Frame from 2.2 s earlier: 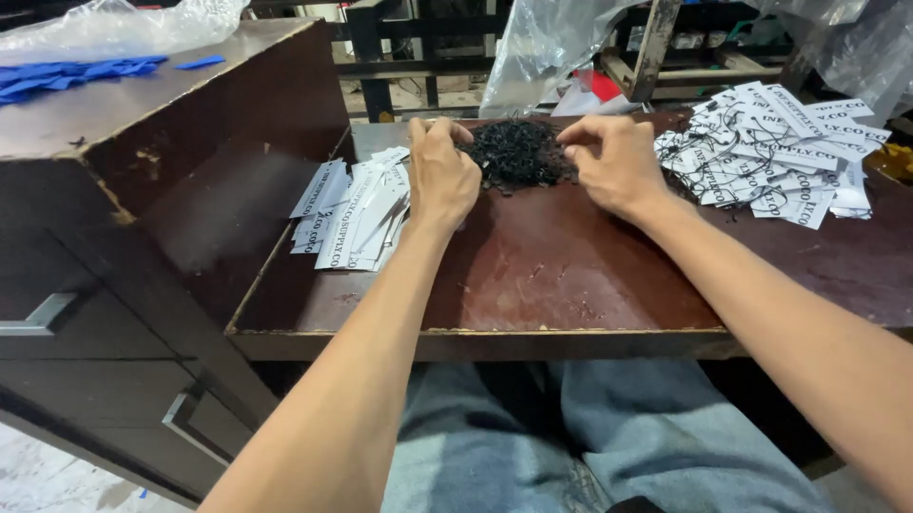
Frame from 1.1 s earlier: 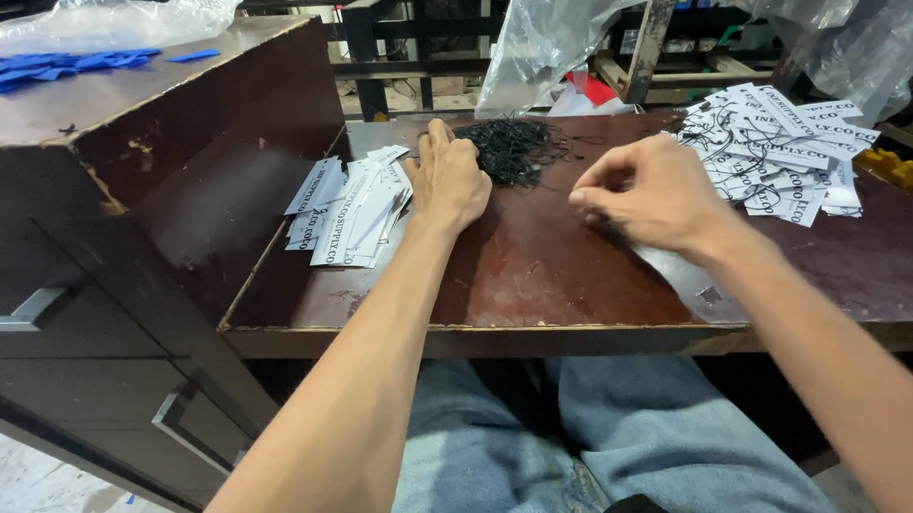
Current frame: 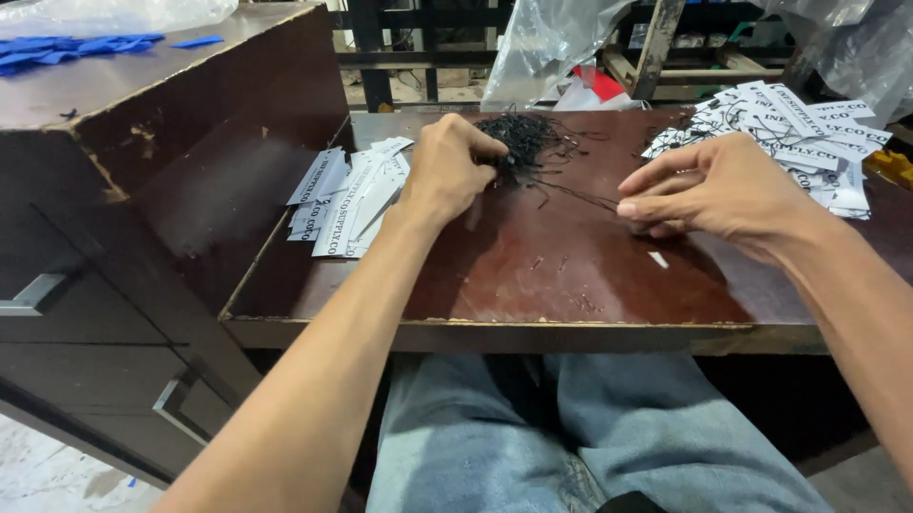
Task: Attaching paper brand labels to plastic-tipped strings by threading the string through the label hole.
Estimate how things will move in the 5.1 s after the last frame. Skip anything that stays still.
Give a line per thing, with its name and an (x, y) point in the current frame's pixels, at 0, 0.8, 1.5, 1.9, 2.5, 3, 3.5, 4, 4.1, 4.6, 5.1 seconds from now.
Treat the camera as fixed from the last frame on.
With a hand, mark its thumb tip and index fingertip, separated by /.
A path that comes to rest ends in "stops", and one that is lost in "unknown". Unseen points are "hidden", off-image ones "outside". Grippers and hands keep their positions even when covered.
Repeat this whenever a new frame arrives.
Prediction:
tangled pile of black strings: (514, 145) (501, 137) (515, 152) (494, 151) (494, 151) (494, 151) (494, 151) (509, 148) (505, 157) stops
black plastic-tipped string: (582, 197) (652, 169) (616, 237) (633, 176) (552, 239) (542, 259) stops
black plastic-tipped string: hidden hidden hidden hidden hidden hidden (566, 171) (605, 130) (608, 130) (605, 162) (601, 174)
left hand: (482, 169)/(507, 148) (528, 192)/(546, 195) (479, 158)/(507, 143) (628, 196)/(622, 189) (469, 253)/(471, 242) (472, 217)/(467, 215) (538, 200)/(535, 143) (507, 177)/(517, 168) (481, 164)/(492, 164) (440, 151)/(463, 155) (483, 133)/(491, 126)
right hand: (621, 213)/(620, 198) (683, 162)/(678, 144) (693, 195)/(686, 178) (651, 162)/(652, 147) (652, 244)/(634, 236) (594, 178)/(588, 173) (576, 173)/(574, 180) (644, 127)/(650, 131) (652, 131)/(662, 136) (649, 175)/(665, 178) (658, 206)/(653, 200)

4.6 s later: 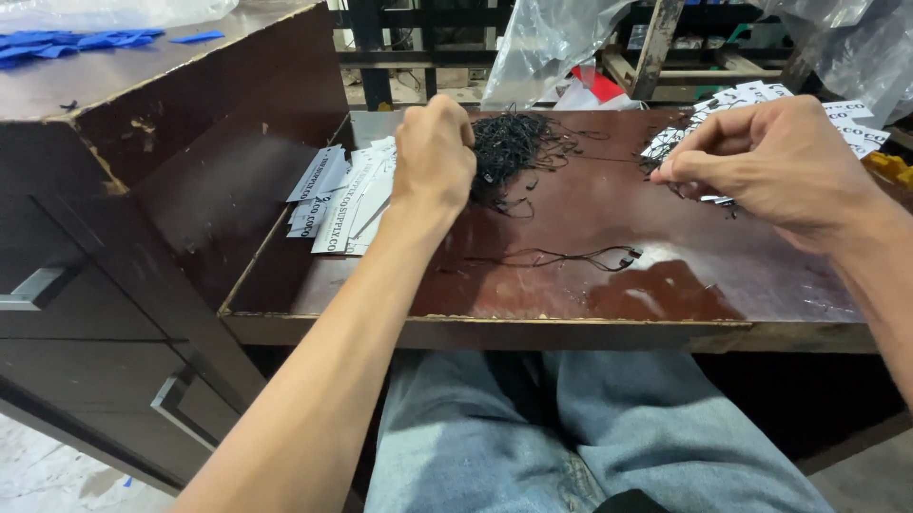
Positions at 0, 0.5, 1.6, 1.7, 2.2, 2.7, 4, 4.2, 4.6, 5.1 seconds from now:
black plastic-tipped string: (606, 160) (602, 173) (554, 272) stops
black plastic-tipped string: hidden hidden hidden hidden hidden (510, 185) (540, 195) (549, 193) (543, 197) (595, 143)
left hand: (442, 148)/(464, 152) (485, 130)/(493, 123) (461, 180)/(465, 159) (462, 165)/(465, 150) (463, 165)/(469, 152) (464, 166)/(471, 153) (476, 184)/(493, 166) (468, 169)/(480, 156) (493, 184)/(504, 171) (553, 191)/(547, 118)
right hand: (650, 173)/(666, 176) (658, 204)/(654, 198) (552, 171)/(545, 164) (560, 163)/(552, 157) (525, 202)/(517, 185) (518, 189)/(518, 191) (574, 205)/(581, 205) (588, 214)/(588, 210) (567, 214)/(570, 214) (622, 138)/(636, 139)

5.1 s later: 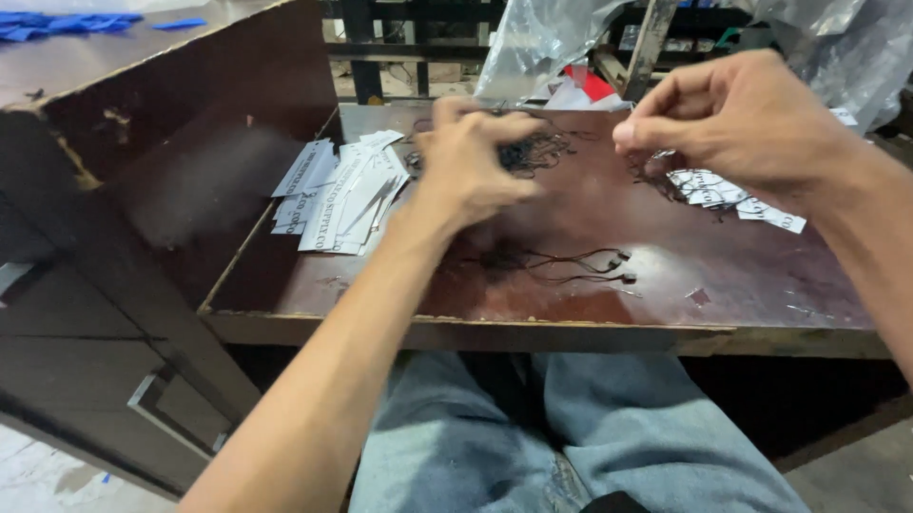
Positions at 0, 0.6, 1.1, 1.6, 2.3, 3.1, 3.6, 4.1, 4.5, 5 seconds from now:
tangled pile of black strings: (506, 147) (498, 144) (475, 158) (475, 158) (475, 158) (475, 158) (475, 158) (475, 158) (522, 144) (501, 145)
black plastic-tipped string: (588, 148) (569, 178) (517, 257) hidden hidden hidden hidden hidden hidden hidden
black plastic-tipped string: hidden hidden hidden (545, 166) (544, 205) (531, 253) (522, 255) hidden hidden hidden
black plastic-tipped string: hidden hidden hidden hidden hidden hidden hidden (514, 174) (569, 139) (575, 150)
left hand: (544, 193)/(539, 120) (470, 156)/(479, 147) (441, 251)/(431, 238) (527, 188)/(521, 137) (455, 207)/(469, 210) (452, 258)/(464, 254) (455, 226)/(475, 218) (497, 194)/(504, 134) (509, 167)/(521, 160) (449, 129)/(462, 137)
right hand: (614, 143)/(628, 144) (638, 196)/(640, 194) (565, 164)/(568, 167) (555, 161)/(557, 168) (633, 211)/(623, 211) (622, 260)/(603, 264) (505, 183)/(499, 171) (519, 179)/(523, 181) (589, 135)/(601, 133) (617, 155)/(626, 153)

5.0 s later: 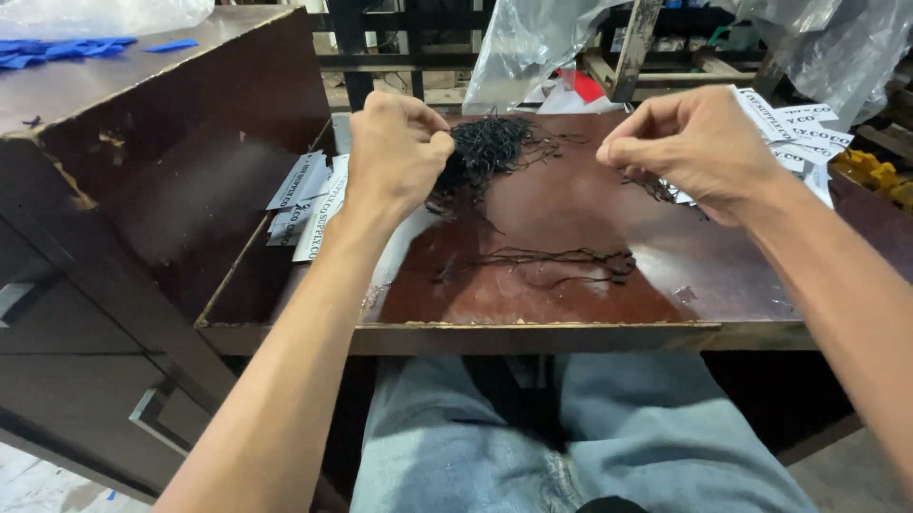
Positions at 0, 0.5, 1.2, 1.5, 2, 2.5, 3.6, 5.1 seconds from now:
tangled pile of black strings: (481, 154) (480, 156) (475, 147) (468, 150) (468, 150) (468, 150) (480, 145) (502, 143)
black plastic-tipped string: (559, 154) (550, 166) (536, 126) (528, 161) (534, 250) (533, 273) (533, 273) hidden
left hand: (436, 138)/(449, 145) (427, 163)/(446, 165) (447, 107)/(463, 101) (440, 153)/(451, 147) (476, 258)/(476, 242) (450, 270)/(473, 268) (450, 189)/(464, 176) (485, 156)/(505, 156)
right hand: (599, 158)/(608, 156) (591, 178)/(588, 170) (608, 166)/(605, 153) (621, 190)/(608, 178) (593, 264)/(579, 231) (610, 255)/(596, 254) (532, 183)/(520, 160) (620, 96)/(625, 86)

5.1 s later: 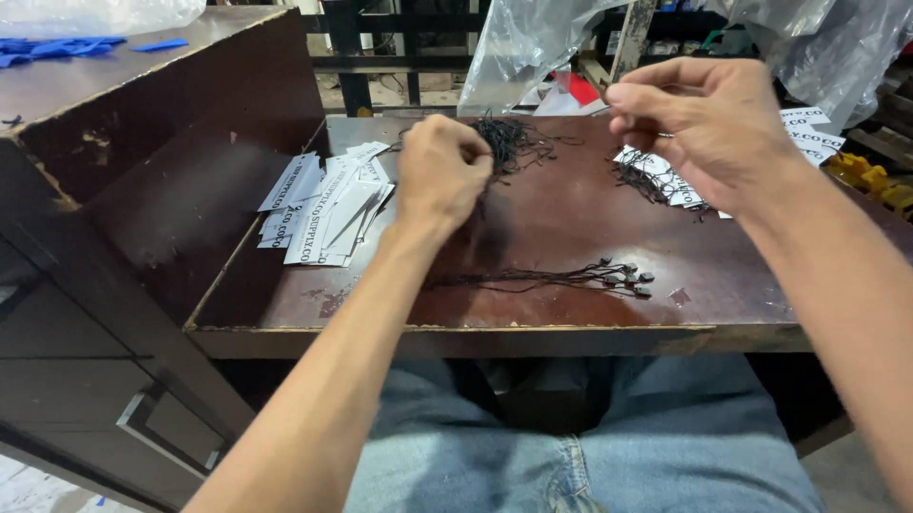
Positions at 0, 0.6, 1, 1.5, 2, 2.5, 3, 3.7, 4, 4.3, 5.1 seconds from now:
tangled pile of black strings: (495, 144) (505, 145) (491, 148) (466, 154) stops
black plastic-tipped string: (571, 117) (631, 199) (585, 127) (538, 268) (526, 255) (524, 257) hidden hidden hidden hidden hidden
black plastic-tipped string: hidden hidden hidden hidden hidden hidden (521, 164) (534, 166) (511, 188) (514, 179) (551, 150)
left hand: (479, 156)/(498, 157) (496, 169)/(517, 140) (529, 171)/(533, 154) (457, 271)/(466, 275) (457, 260)/(458, 255) (428, 222)/(448, 221) (462, 179)/(482, 183) (523, 141)/(540, 145) (527, 133)/(536, 138) (529, 140)/(524, 142) (512, 184)/(511, 168)
right hand: (613, 97)/(617, 88) (615, 136)/(620, 131) (646, 116)/(638, 105) (624, 259)/(607, 266) (598, 250)/(592, 247) (510, 170)/(506, 158) (538, 166)/(543, 162) (540, 148)/(533, 150) (527, 146)/(520, 129) (556, 123)/(554, 109) (599, 158)/(589, 144)

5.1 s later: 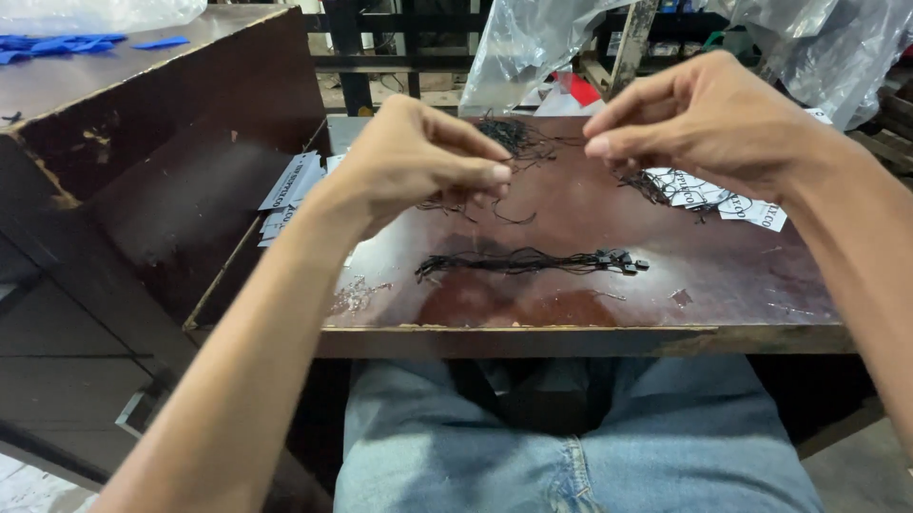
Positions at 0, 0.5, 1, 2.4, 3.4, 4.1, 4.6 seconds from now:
black plastic-tipped string: (549, 148) (527, 225) (525, 256) hidden hidden hidden hidden
black plastic-tipped string: hidden hidden hidden (504, 188) (536, 224) (526, 247) (526, 247)
left hand: (509, 182)/(509, 166) (458, 240)/(463, 234) (460, 218)/(445, 225) (520, 168)/(524, 177) (450, 236)/(460, 230) (443, 197)/(456, 203) (491, 178)/(494, 182)
right hand: (597, 156)/(587, 142) (600, 234)/(594, 238) (579, 211)/(576, 218) (497, 171)/(492, 152) (614, 231)/(612, 241) (531, 173)/(515, 156) (537, 160)/(537, 166)

